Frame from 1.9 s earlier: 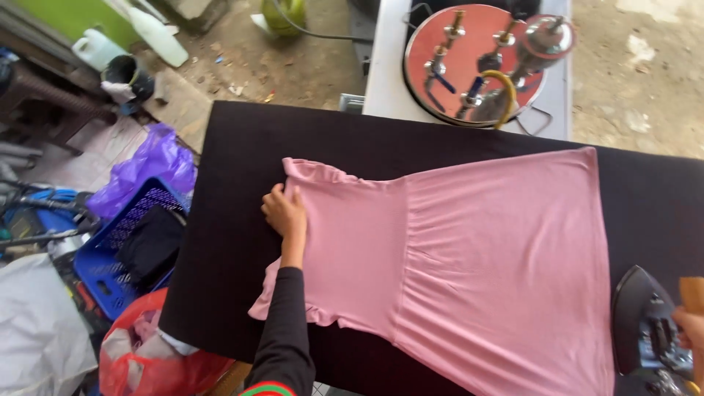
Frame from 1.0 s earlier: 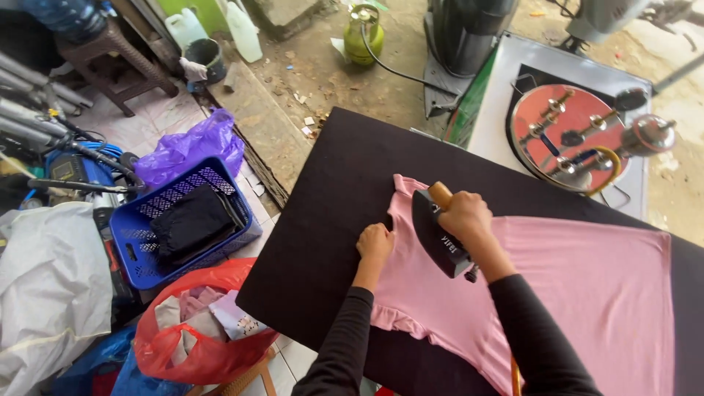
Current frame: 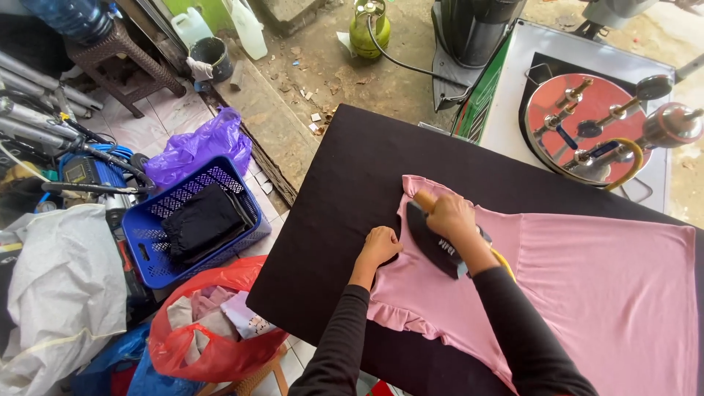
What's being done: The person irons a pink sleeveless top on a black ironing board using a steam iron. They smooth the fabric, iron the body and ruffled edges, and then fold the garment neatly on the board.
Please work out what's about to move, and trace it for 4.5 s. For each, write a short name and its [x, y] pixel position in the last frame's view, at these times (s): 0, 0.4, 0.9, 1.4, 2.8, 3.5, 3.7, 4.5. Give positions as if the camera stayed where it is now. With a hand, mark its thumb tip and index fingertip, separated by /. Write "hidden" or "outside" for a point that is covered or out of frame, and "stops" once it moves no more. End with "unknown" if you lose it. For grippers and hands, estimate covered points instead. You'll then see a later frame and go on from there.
pink sleeveless ruffled top: [539, 280] [540, 282] [537, 293] [541, 301] [554, 304] [556, 299] [551, 300] [553, 310]
black steam iron with wooden handle: [440, 234] [438, 229] [540, 251] [575, 270] [659, 284] outside [695, 279] outside
left hand: [398, 246]/[395, 249] [398, 245]/[395, 247] [402, 241]/[397, 243] [404, 229]/[390, 234] [401, 232]/[385, 245] stops
right hand: [432, 215]/[441, 210] [436, 208]/[439, 197] [552, 234]/[556, 231] [596, 252]/[598, 250] [684, 265]/[688, 261] outside outside outside

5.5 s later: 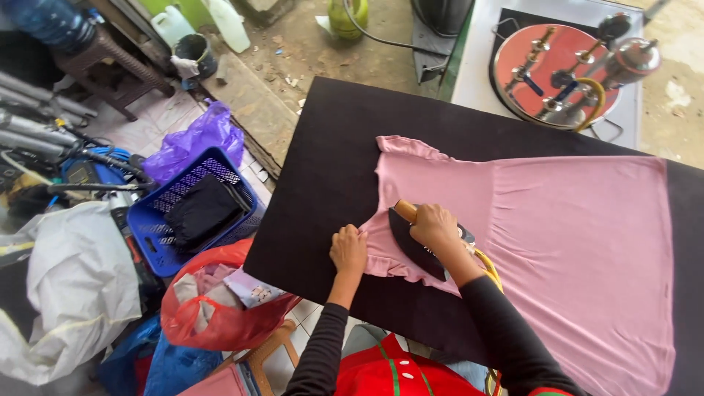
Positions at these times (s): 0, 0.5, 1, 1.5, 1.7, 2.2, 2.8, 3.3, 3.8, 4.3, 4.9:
pink sleeveless ruffled top: [523, 236] [515, 241] [515, 236] [518, 242] [518, 242] [526, 246] [541, 248] [532, 245] [535, 246] [532, 248] [520, 245]
black steam iron with wooden handle: [424, 239] [406, 248] [390, 247] [389, 306] [424, 304] [481, 275] [612, 297] [648, 302] [605, 259] outside outside
left hand: [366, 234]/[357, 236] [360, 233]/[352, 239] [341, 271]/[343, 282] [317, 259]/[320, 261] [329, 257]/[330, 258] [363, 243]/[357, 231] [359, 235]/[360, 226] [354, 233]/[355, 224] [353, 233]/[353, 225] [350, 231]/[354, 219] [362, 237]/[351, 230]
right hand: [421, 228]/[424, 222] [402, 242]/[403, 238] [380, 250]/[382, 243] [376, 324]/[374, 320] [424, 310]/[424, 307] [480, 263]/[480, 255] [626, 283]/[622, 274] [661, 293]/[651, 280] [608, 241]/[599, 223] outside [649, 290]/[653, 292]

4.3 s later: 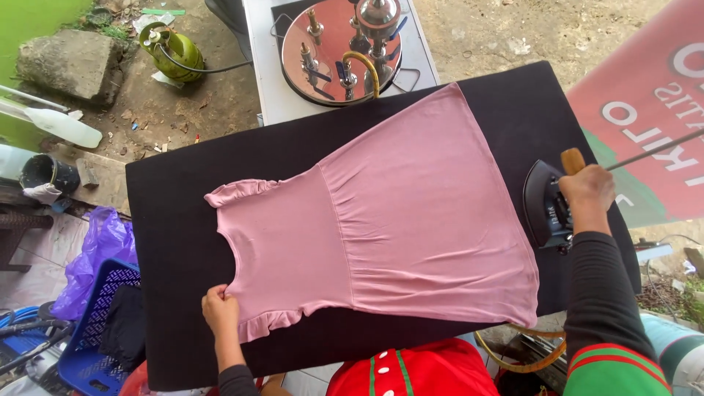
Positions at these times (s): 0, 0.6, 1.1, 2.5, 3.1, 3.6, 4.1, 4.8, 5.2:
pink sleeveless ruffled top: [380, 225] [374, 224] [366, 213] stops
black steam iron with wooden handle: [552, 204] [561, 203] [561, 203] [555, 197] [507, 223] [381, 234] [384, 257] [418, 233] [479, 210]
left hand: [225, 296]/[225, 282] [243, 293]/[233, 291] [232, 284]/[215, 282] [360, 274]/[358, 271] [353, 282]/[359, 272] [334, 284]/[335, 275] stops
right hand: [569, 183]/[584, 181] [497, 201]/[503, 199] [503, 175]/[522, 153] [569, 196]/[588, 181] [532, 224]/[532, 222] [386, 228]/[390, 220] [388, 255]/[388, 250] [426, 225]/[429, 216] [491, 200]/[500, 194]

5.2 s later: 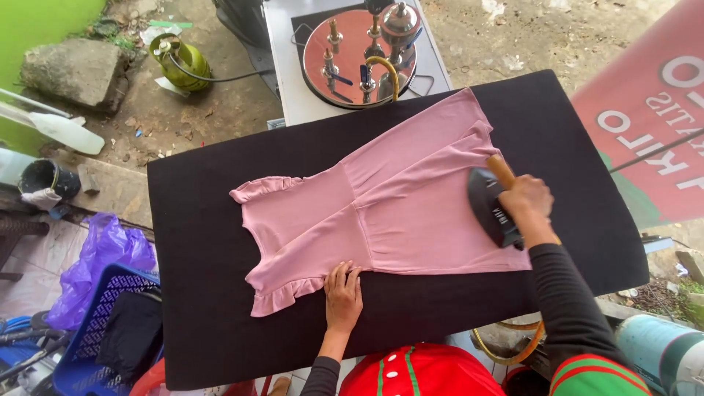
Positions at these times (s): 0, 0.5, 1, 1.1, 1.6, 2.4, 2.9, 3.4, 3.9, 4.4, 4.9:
pink sleeveless ruffled top: [387, 207] [387, 207] [387, 207] [387, 207] [387, 207] [391, 208] [388, 207] [400, 215] [401, 220] [398, 214] [402, 232]
black steam iron with wooden handle: [497, 206] [511, 228] [480, 246] [476, 252] [525, 247] [553, 186] stops
left hand: [356, 277]/[359, 267] [356, 277]/[359, 266] [356, 277]/[360, 267] [357, 277]/[360, 267] [357, 277]/[361, 267] [258, 289]/[243, 285] [253, 288]/[250, 292] [252, 309]/[254, 307] [245, 285]/[244, 289] [244, 207]/[245, 206] [214, 202]/[238, 202]
right hand: [510, 196]/[517, 190] [535, 222]/[528, 214] [498, 251]/[495, 243] [495, 259]/[492, 250] [551, 246]/[552, 240] [576, 182]/[601, 155] [564, 256]/[570, 254] [580, 287]/[590, 283] [557, 254]/[568, 244] [435, 123]/[416, 105] [520, 155]/[515, 149]

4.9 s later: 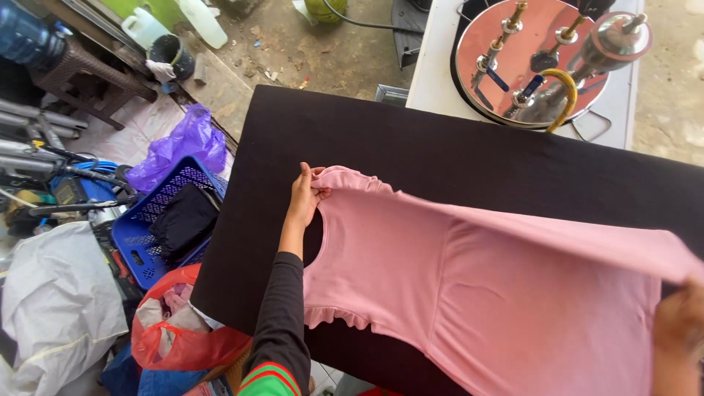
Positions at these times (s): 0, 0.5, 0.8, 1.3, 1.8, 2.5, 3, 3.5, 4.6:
pink sleeveless ruffled top: [473, 280] [479, 296] [474, 297] [477, 293] [474, 291] [480, 290] [479, 284] [472, 265] [467, 268]
left hand: [303, 162]/[324, 170] [325, 197]/[334, 184] [327, 199]/[333, 186] [320, 207]/[330, 202] [422, 228]/[422, 219] [338, 275]/[348, 266] [295, 304]/[307, 296] [293, 277]/[290, 286] [433, 292]/[423, 289]
right hand: [693, 283]/[690, 271] [532, 277]/[537, 259] [370, 204]/[370, 200] [373, 231]/[365, 210] [638, 329]/[636, 309] outside outside [668, 329]/[654, 328] [693, 329]/[688, 335]

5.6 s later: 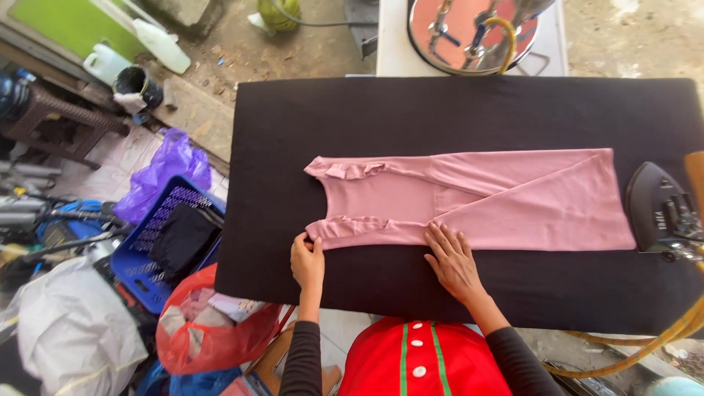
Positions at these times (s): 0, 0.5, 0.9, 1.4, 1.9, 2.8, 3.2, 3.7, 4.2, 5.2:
pink sleeveless ruffled top: [468, 201] [453, 206] [460, 204] [464, 200] [391, 200] [381, 202] [483, 137] [492, 206] [485, 210] [482, 206]
left hand: [318, 240]/[307, 236] [310, 242]/[303, 243] [311, 242]/[308, 244] [303, 240]/[290, 235] [301, 179]/[340, 171] [416, 176]/[413, 155] [466, 97]/[473, 72] [419, 219]/[426, 220] [425, 240]/[416, 233] [549, 159]/[547, 155]
right hand: [423, 255]/[424, 233] [583, 201]/[609, 189] [595, 195]/[612, 190] [596, 192]/[606, 189] [350, 195]/[363, 167] [446, 235]/[451, 235] [554, 187]/[568, 177] [522, 295]/[500, 271] [500, 282]/[509, 281] [534, 175]/[563, 165]

